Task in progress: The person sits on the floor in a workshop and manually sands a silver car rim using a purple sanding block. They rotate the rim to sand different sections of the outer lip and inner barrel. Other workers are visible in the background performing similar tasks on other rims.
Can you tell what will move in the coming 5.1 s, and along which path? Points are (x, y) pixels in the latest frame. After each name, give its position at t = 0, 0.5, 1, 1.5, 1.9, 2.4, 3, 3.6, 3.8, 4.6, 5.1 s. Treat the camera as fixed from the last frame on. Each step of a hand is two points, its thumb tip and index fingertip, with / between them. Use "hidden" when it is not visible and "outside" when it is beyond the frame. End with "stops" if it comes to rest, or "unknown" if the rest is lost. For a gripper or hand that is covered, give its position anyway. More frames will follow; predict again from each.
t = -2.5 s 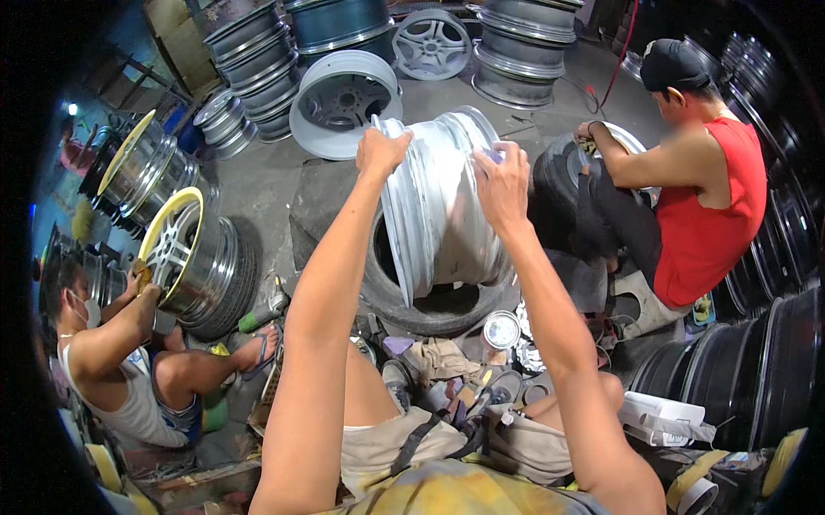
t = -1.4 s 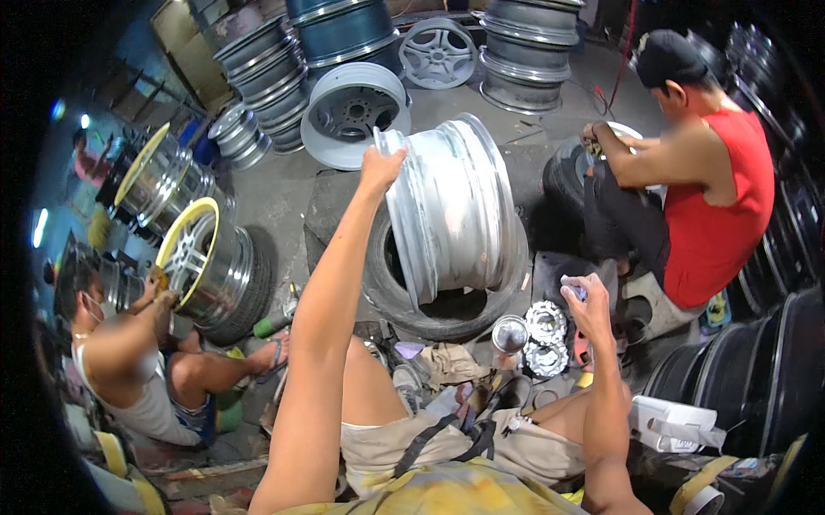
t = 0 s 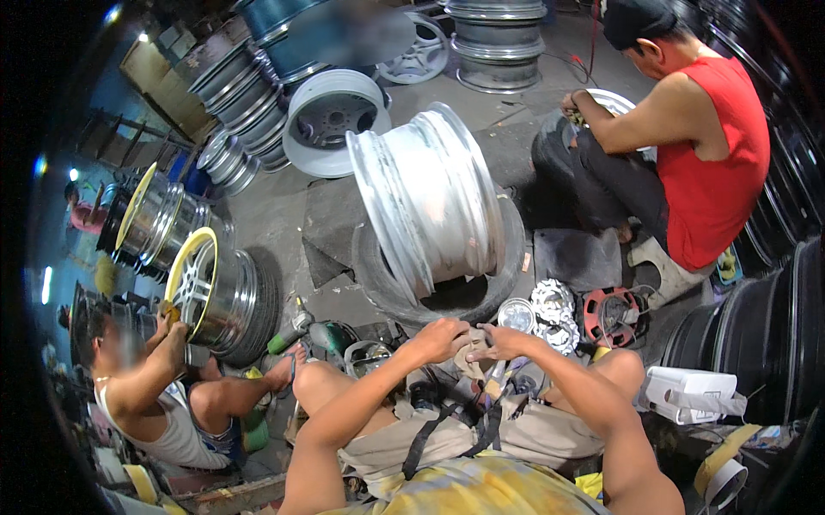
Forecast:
silver car rim: (425, 203) (436, 198) (444, 199) (442, 201) (445, 198) (431, 200) (417, 206) (429, 201) (432, 206) (425, 202) (425, 202)
worn purple sandpaper piece: hidden (479, 365) (479, 365) (479, 365) (479, 365) (479, 365) (479, 365) (479, 365) (501, 347) (485, 298) (493, 296)
beige rag: (472, 350) (424, 244) (364, 165) (368, 144) (365, 194) (447, 360) (467, 396) (467, 396) (467, 396) hidden hidden
left hand: (467, 339)/(464, 332) (351, 162)/(351, 167) (360, 174)/(376, 182) (364, 174)/(378, 189) (349, 179)/(383, 183) (376, 157)/(367, 171) (362, 177)/(358, 183) (381, 201)/(375, 200) (378, 211)/(359, 194) (475, 289)/(477, 289) (481, 287)/(481, 271)
right hand: (471, 359)/(480, 332) (416, 261)/(433, 240) (386, 159)/(400, 163) (374, 126)/(386, 114) (401, 194)/(409, 178) (449, 351)/(457, 342) (503, 352)/(514, 349) (498, 369)/(510, 351) (495, 368)/(509, 338) (505, 303)/(504, 307) (506, 303)/(507, 305)

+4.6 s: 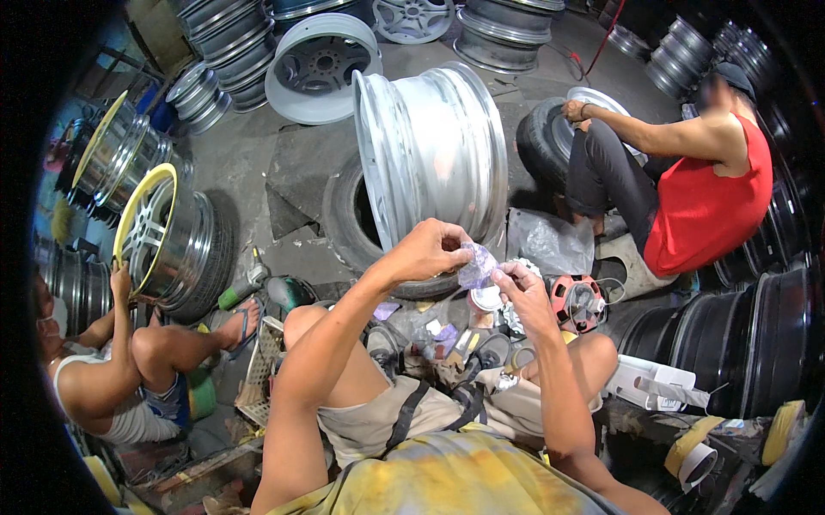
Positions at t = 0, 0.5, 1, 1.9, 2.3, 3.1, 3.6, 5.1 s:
worn purple sandpaper piece: (477, 267) (489, 266) (499, 271) (464, 140) (452, 157) (457, 182) (453, 151) (432, 188)
left hand: (470, 256)/(470, 256) (476, 254)/(477, 238) (494, 266)/(495, 261) (392, 82)/(378, 89) (379, 87)/(375, 101) (384, 86)/(380, 98) (380, 85)/(376, 98) (370, 85)/(361, 99)
right hand: (496, 275)/(493, 279) (500, 275)/(500, 277) (504, 267)/(501, 261) (455, 151)/(459, 131) (449, 169)/(453, 147) (457, 200)/(458, 176) (452, 165)/(454, 139) (443, 201)/(437, 174)

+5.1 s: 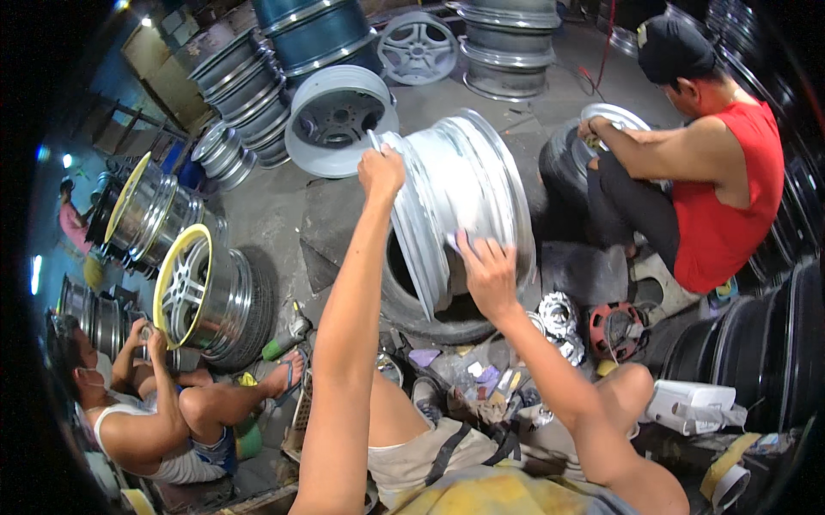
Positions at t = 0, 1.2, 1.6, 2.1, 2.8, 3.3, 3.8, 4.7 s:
silver car rim: (454, 210) (453, 212) (448, 210) (444, 212) (455, 216) (458, 231) stops
worn purple sandpaper piece: (459, 241) (475, 211) (483, 194) (481, 232) (495, 389) (489, 372) stops
left hand: (385, 143)/(379, 157) (391, 142)/(387, 157) (397, 142)/(400, 154) (400, 147)/(400, 153) (446, 154)/(422, 140) (476, 259)/(469, 210) (499, 318)/(478, 311) (482, 395)/(480, 390)
right hand: (470, 253)/(461, 227) (472, 226)/(471, 204) (482, 212)/(479, 187) (478, 243)/(471, 217) (497, 398)/(499, 389) (500, 400)/(506, 391) (502, 388)/(514, 382) (509, 379)/(522, 371)

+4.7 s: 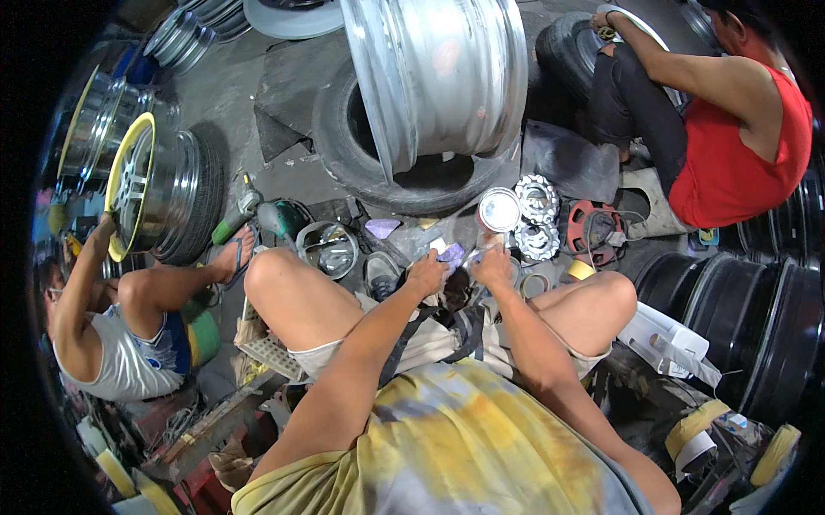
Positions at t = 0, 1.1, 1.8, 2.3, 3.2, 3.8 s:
worn purple sandpaper piece: (451, 256) (459, 229) (478, 240) (488, 236) (433, 229) (405, 236)
beige rag: (451, 291) (451, 291) (451, 291) (451, 291) (451, 291) (425, 283)
left hand: (443, 277)/(441, 271) (447, 236)/(442, 229) (471, 247)/(469, 248) (475, 239)/(470, 237) (424, 218)/(428, 214) (392, 222)/(401, 220)
right hand: (473, 263)/(488, 256) (472, 234)/(477, 216) (486, 251)/(487, 249) (497, 235)/(492, 238) (464, 263)/(466, 252) (450, 290)/(450, 285)

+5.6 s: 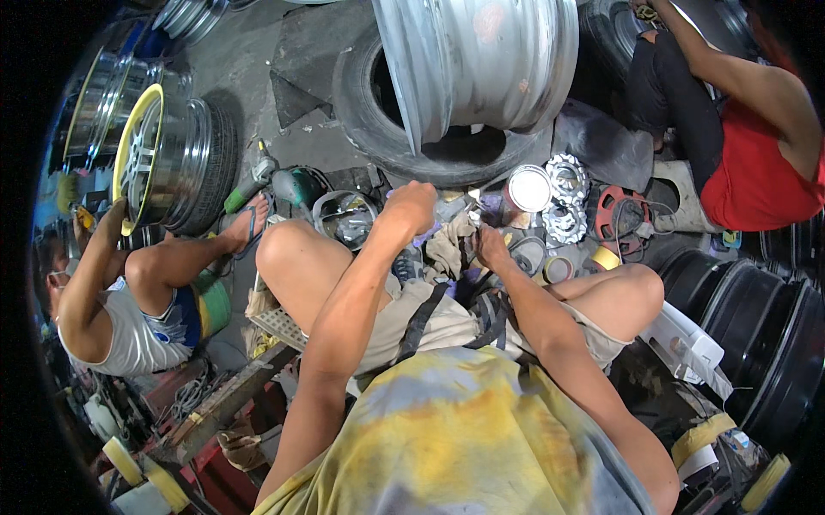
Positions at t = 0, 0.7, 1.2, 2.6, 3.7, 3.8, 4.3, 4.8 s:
worn purple sandpaper piece: hidden hidden (485, 223) hidden (506, 200) (504, 195) (497, 189) (505, 187)
purple sandpaper sheet: hidden hidden (495, 220) (510, 199) (462, 265) (458, 270) stops
left hand: (423, 212)/(422, 208) (425, 205)/(431, 201) (484, 242)/(475, 222) (476, 175)/(481, 176) (496, 197)/(491, 200) (494, 190)/(487, 195) (481, 156)/(483, 180) (494, 179)/(483, 190)
right hand: (477, 237)/(481, 233) (470, 268)/(470, 263) (501, 217)/(499, 218) (538, 183)/(526, 188) (522, 194)/(530, 188) (521, 194)/(531, 181) (526, 198)/(524, 189) (533, 183)/(519, 179)

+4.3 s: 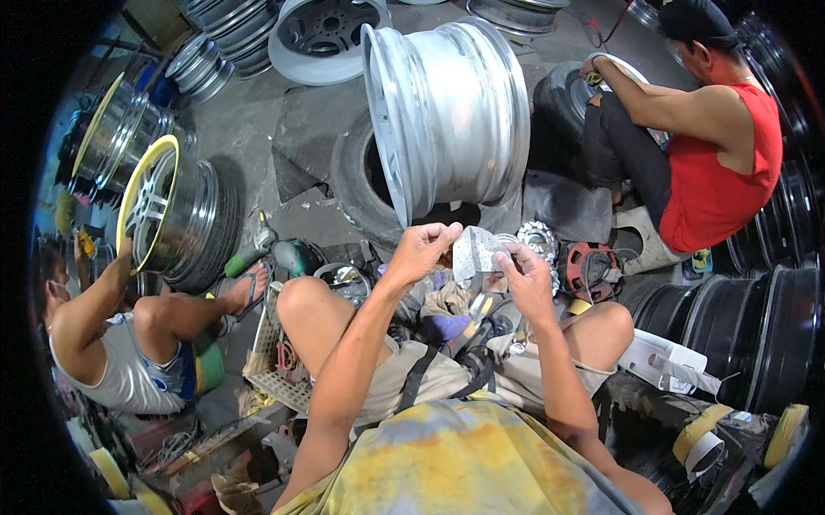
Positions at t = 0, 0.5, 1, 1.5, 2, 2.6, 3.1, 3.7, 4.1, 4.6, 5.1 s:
worn purple sandpaper piece: (474, 252) (480, 250) (484, 256) (489, 267) (474, 139) (455, 142) (465, 119) (460, 152) (457, 136) (461, 99) (468, 140)
left hand: (459, 225)/(462, 246) (471, 243)/(463, 254) (466, 238)/(467, 245) (471, 254)/(474, 254) (383, 41)/(373, 45) (384, 41)/(374, 57) (392, 39)/(383, 54) (387, 43)/(379, 58) stops
right hand: (498, 258)/(496, 251) (503, 244)/(492, 242) (493, 251)/(490, 254) (496, 256)/(474, 258) (467, 152)/(473, 135) (458, 156)/(459, 126) (466, 145)/(463, 112) (466, 159)/(457, 126) (464, 156)/(455, 124) (461, 131)/(459, 98) (469, 146)/(464, 115)

